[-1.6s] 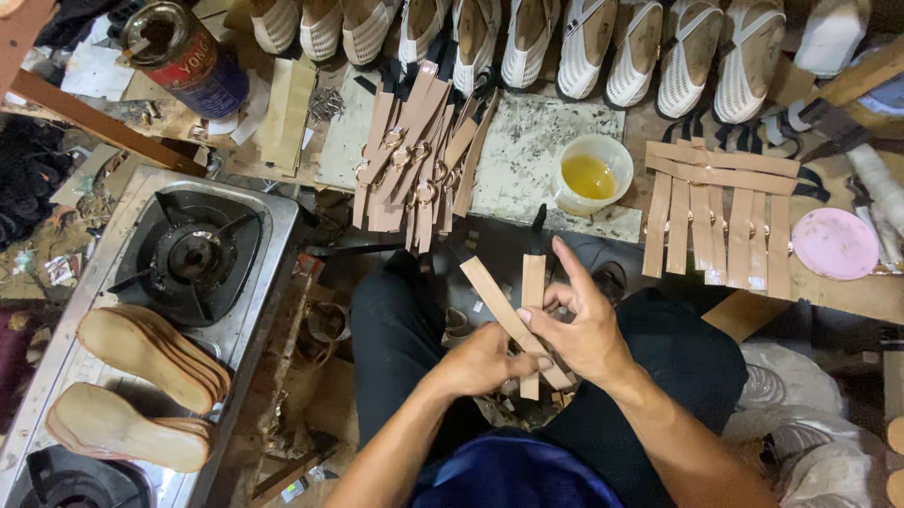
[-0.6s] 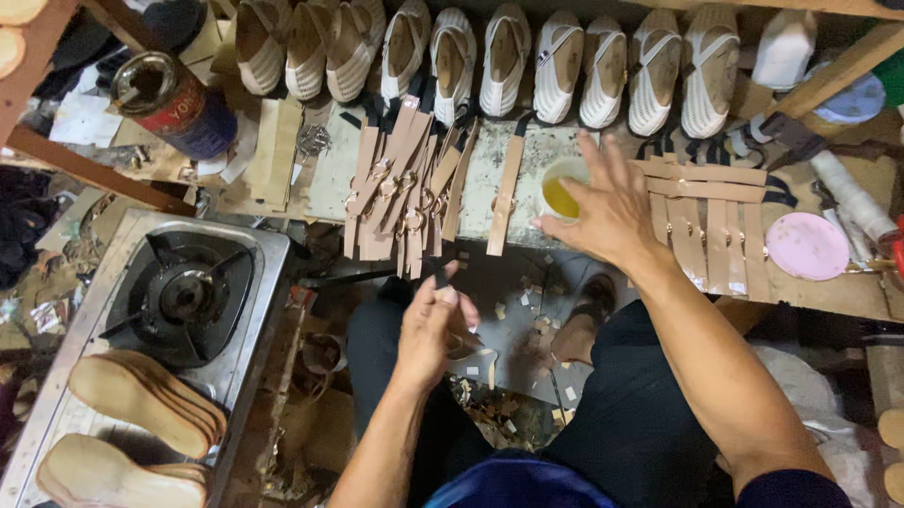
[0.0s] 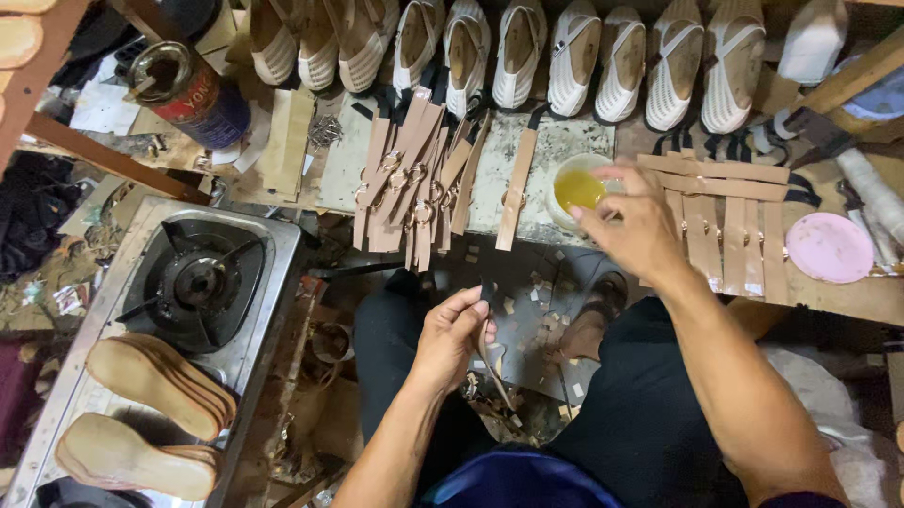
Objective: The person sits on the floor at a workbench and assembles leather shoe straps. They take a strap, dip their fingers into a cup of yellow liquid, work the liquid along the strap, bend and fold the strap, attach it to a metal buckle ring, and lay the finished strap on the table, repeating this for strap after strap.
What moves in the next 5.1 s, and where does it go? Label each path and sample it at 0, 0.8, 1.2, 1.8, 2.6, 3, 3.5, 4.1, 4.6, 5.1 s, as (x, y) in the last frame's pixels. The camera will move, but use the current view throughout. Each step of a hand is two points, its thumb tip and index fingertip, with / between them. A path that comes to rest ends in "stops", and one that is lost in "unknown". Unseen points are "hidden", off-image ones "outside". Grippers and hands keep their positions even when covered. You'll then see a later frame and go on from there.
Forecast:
tan leather strap with ring and black tab: (483, 353) (508, 368) (499, 363) (499, 347) (760, 241) (733, 205) (711, 206) stops
tan leather strap with ring and black tab: (517, 189) (517, 189) (517, 189) (517, 189) (517, 189) (517, 189) (517, 189) (515, 193) (436, 305) (426, 317)
left hand: (483, 305)/(492, 292) (508, 319)/(517, 292) (505, 318)/(518, 293) (489, 299)/(494, 273) (457, 308)/(460, 286) (458, 317)/(465, 295) (460, 320)/(470, 301) (460, 318)/(469, 301) (461, 305)/(469, 304) (463, 326)/(447, 304)
right hand: (573, 217)/(593, 224) (547, 311)/(519, 296) (554, 304)/(526, 290) (529, 342)/(530, 294) (744, 254)/(856, 216) (720, 206)/(827, 195) (704, 204)/(784, 162) (503, 241)/(531, 192) (540, 279)/(547, 248) (573, 227)/(596, 218)

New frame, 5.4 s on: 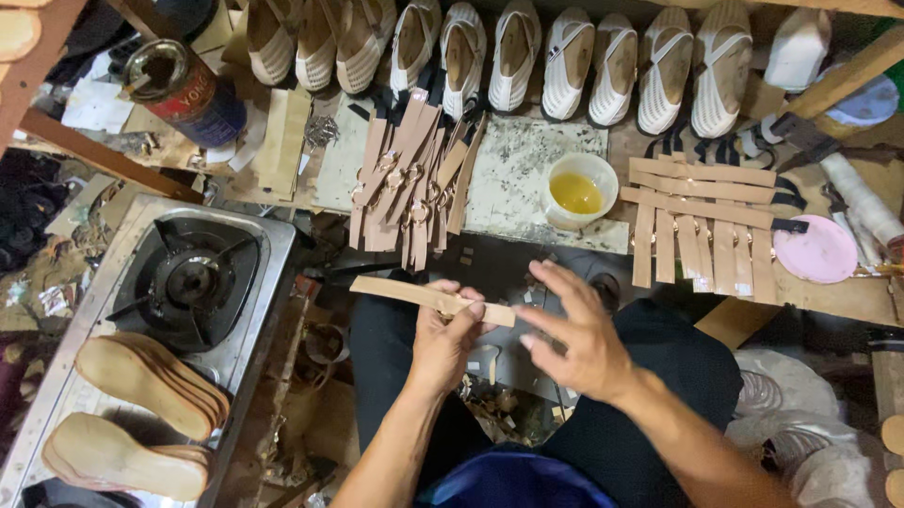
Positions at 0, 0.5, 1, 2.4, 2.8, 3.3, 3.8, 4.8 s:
tan leather strap with ring and black tab: (435, 299) (438, 301) (460, 309) (488, 328) (499, 334) (497, 337) (497, 339) (714, 227)
left hand: (475, 308)/(456, 287) (488, 311)/(468, 290) (499, 327)/(488, 305) (491, 285)/(500, 270) (505, 292)/(518, 273) (503, 303)/(521, 270) (503, 306)/(521, 278) (500, 311)/(496, 288)
right hand: (529, 341)/(520, 314) (541, 333)/(516, 313) (558, 321)/(549, 293) (548, 270)/(548, 249) (540, 296)/(512, 270) (550, 281)/(518, 267) (556, 284)/(531, 263) (749, 245)/(842, 249)

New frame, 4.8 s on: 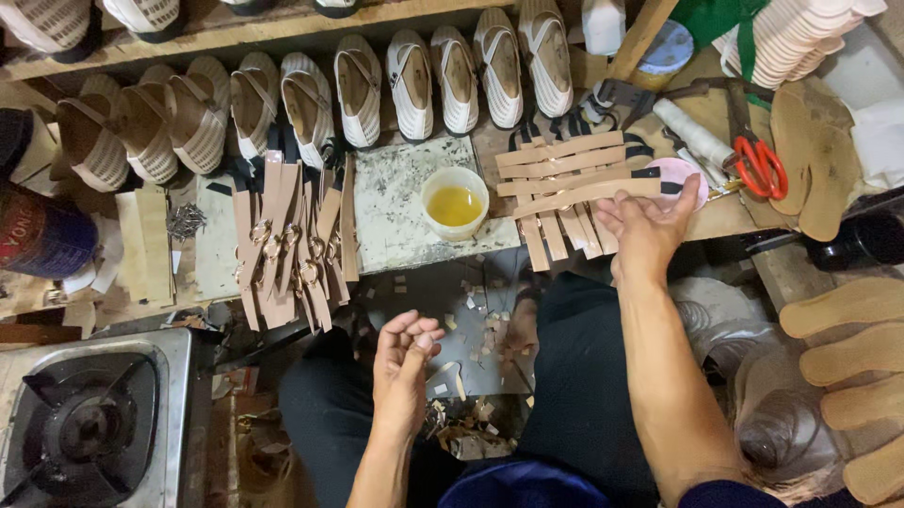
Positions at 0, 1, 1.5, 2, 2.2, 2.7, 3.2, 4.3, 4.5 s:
tan leather strap with ring and black tab: (589, 193) (570, 198) stops
tan leather strap with ring and black tab: (347, 223) (346, 226) (421, 255) (391, 352) (385, 358) (358, 361) (353, 350) (401, 347) (443, 350)
left hand: (425, 337)/(417, 315) (376, 288)/(356, 266) (441, 308)/(410, 275) (422, 348)/(426, 342) (423, 359)/(412, 343) (411, 356)/(390, 339) (406, 340)/(384, 324) (457, 361)/(445, 334) (481, 388)/(475, 338)
right hand: (623, 199)/(696, 178) (576, 264)/(611, 219) (495, 314)/(505, 264) (460, 331)/(442, 293) (449, 245)/(456, 206) (452, 252)/(463, 215) (456, 352)/(435, 330) (465, 333)/(447, 299) (453, 357)/(443, 295)

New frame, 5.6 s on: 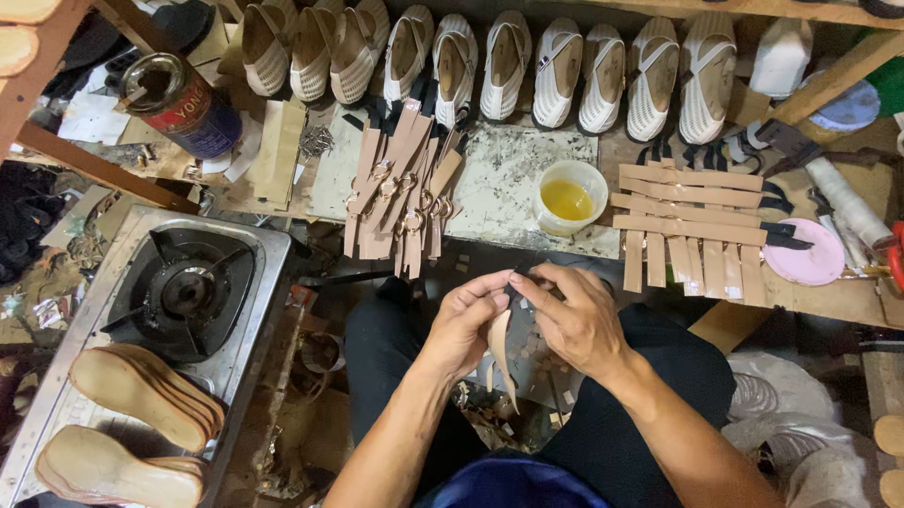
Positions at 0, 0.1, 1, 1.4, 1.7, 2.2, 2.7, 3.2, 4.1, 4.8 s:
tan leather strap with ring and black tab: (499, 343) (496, 346) (495, 349) (532, 326) (686, 259) (703, 244) (698, 245) stops
tan leather strap with ring and black tab: hidden hidden hidden hidden hidden hidden hidden hidden (382, 175) (419, 299)
left hand: (501, 299)/(513, 277) (502, 304)/(516, 277) (496, 304)/(510, 277) (505, 299)/(496, 263) (492, 308)/(487, 278) (486, 314)/(489, 293) (488, 320)/(493, 300) (483, 300)/(481, 281) (381, 193)/(374, 187) (457, 319)/(452, 308)
right hand: (539, 308)/(513, 279) (541, 305)/(514, 278) (543, 307)/(537, 274) (535, 334)/(567, 277) (706, 273)/(797, 260) (734, 258)/(807, 240) (722, 258)/(814, 243) (710, 273)/(753, 242) (620, 302)/(633, 271) (557, 232)/(580, 210)

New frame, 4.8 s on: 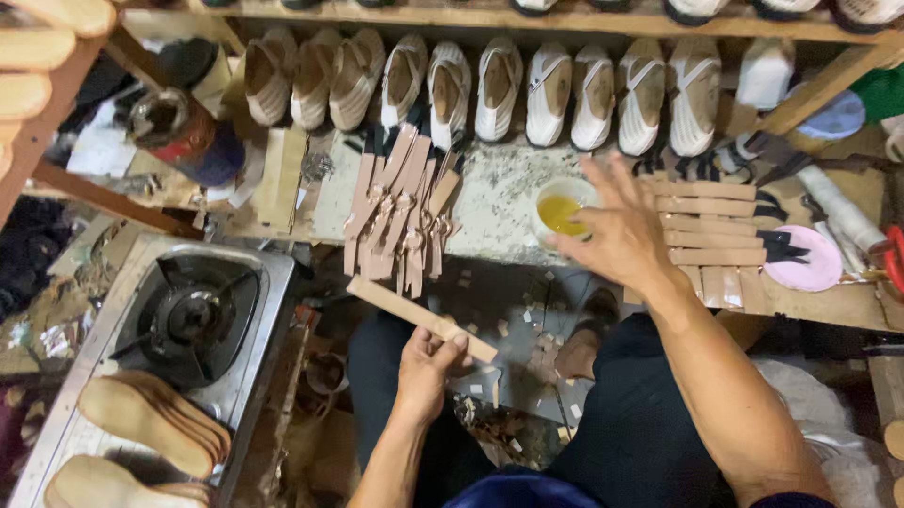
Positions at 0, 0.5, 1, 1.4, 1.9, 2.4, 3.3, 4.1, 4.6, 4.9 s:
tan leather strap with ring and black tab: (422, 317) (433, 306) (437, 308) (433, 314) (441, 318) (521, 339) (475, 356) (495, 372) stops
left hand: (460, 337)/(455, 325) (480, 321)/(469, 308) (488, 326)/(479, 316) (479, 320)/(470, 310) (488, 327)/(485, 326) (508, 342)/(505, 315) (474, 318)/(481, 299) (493, 333)/(505, 303) (493, 345)/(513, 308) (496, 347)/(517, 312)
right hand: (556, 247)/(577, 225) (524, 356)/(507, 330) (535, 351)/(512, 333) (540, 355)/(517, 337) (553, 348)/(527, 326) (531, 357)/(537, 304) (554, 244)/(569, 217) (533, 331)/(503, 310) (552, 313)/(526, 287) (559, 321)/(529, 295)

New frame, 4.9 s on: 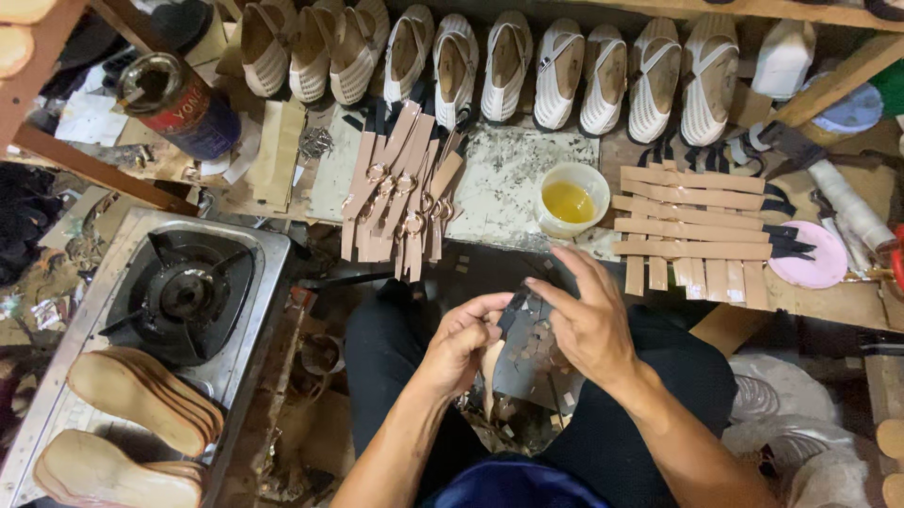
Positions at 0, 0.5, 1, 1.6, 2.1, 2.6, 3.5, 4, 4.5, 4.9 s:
tan leather strap with ring and black tab: (490, 361) (495, 369) (512, 347) (678, 264) (692, 268) (684, 267) (683, 267) (715, 275) (678, 270) (669, 270)
left hand: (495, 332)/(517, 298) (502, 327)/(521, 301) (506, 322)/(506, 292) (497, 325)/(497, 302) (499, 325)/(501, 308) (504, 332)/(507, 316) (595, 322)/(598, 290) (610, 268)/(617, 248) (597, 298)/(596, 274) (601, 300)/(605, 277)
right hand: (560, 307)/(531, 281) (556, 310)/(518, 299) (511, 354)/(532, 295) (723, 269)/(812, 255) (740, 276)/(810, 270) (731, 278)/(817, 270) (734, 276)/(798, 256) (769, 292)/(829, 279) (721, 281)/(807, 269) (729, 281)/(770, 244)

